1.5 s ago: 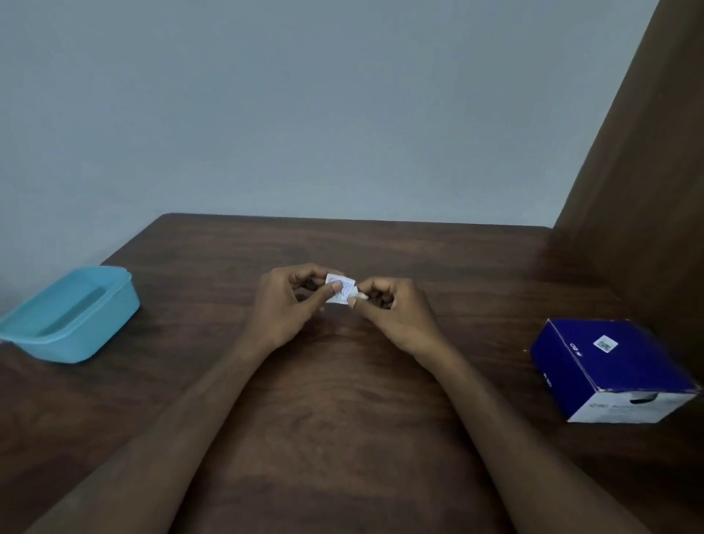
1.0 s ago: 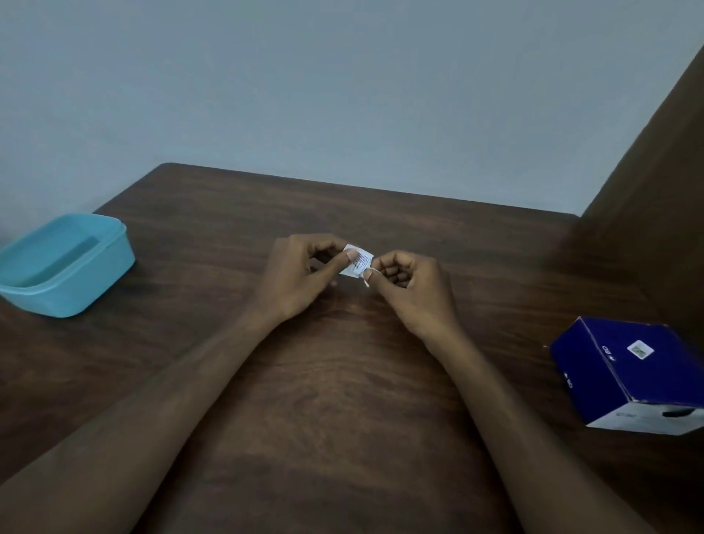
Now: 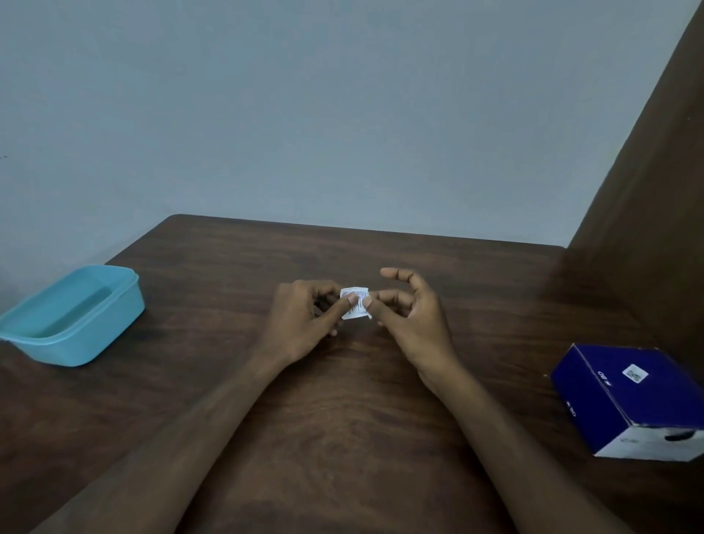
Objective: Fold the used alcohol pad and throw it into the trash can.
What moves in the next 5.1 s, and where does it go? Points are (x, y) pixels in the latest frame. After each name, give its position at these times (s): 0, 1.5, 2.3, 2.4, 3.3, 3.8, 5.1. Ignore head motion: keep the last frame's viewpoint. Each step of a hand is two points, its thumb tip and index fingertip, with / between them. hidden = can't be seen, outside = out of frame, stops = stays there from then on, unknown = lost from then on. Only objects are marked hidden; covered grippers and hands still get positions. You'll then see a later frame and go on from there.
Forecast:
left hand: (353, 294)/(350, 309) (358, 296)/(344, 317) (351, 289)/(350, 308) (351, 289)/(353, 305) (349, 288)/(359, 290) (353, 291)/(362, 293) (355, 301)/(353, 304)
right hand: (366, 299)/(382, 273) (370, 297)/(386, 277) (366, 296)/(376, 270) (372, 294)/(382, 272) (373, 293)/(387, 274) (366, 296)/(383, 272) (366, 303)/(373, 301)

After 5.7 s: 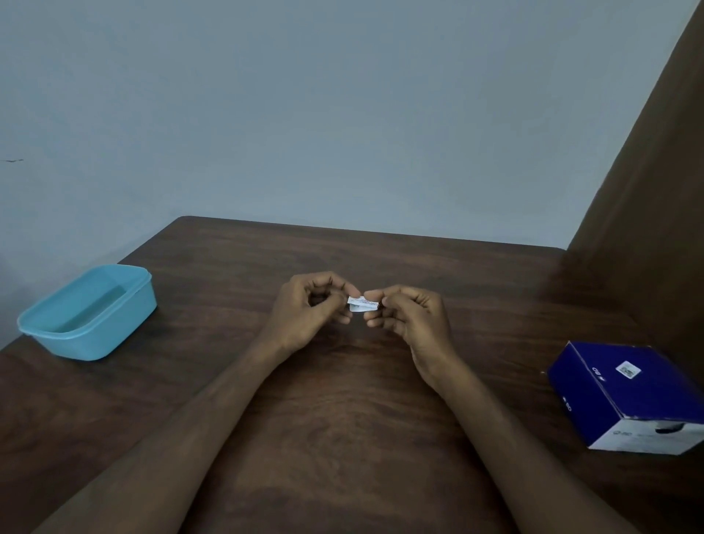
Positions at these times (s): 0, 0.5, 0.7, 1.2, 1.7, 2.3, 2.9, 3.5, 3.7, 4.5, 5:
white alcohol pad packet: (363, 304) (367, 293) (366, 288) (369, 300) (366, 305) (368, 302) (368, 301) (390, 304) (405, 313) outside outside
left hand: (340, 296)/(353, 297) (362, 302)/(357, 298) (363, 299)/(357, 301) (360, 303)/(361, 297) (358, 303)/(359, 297) (362, 304)/(361, 290) (362, 306)/(359, 276) (379, 335)/(363, 292) (378, 336)/(360, 297) outside/(516, 453) outside
right hand: (383, 299)/(369, 300) (367, 294)/(379, 280) (367, 295)/(367, 293) (372, 301)/(370, 291) (370, 303)/(368, 296) (364, 301)/(371, 290) (368, 301)/(369, 301) (389, 305)/(384, 304) (403, 314)/(395, 312) outside outside

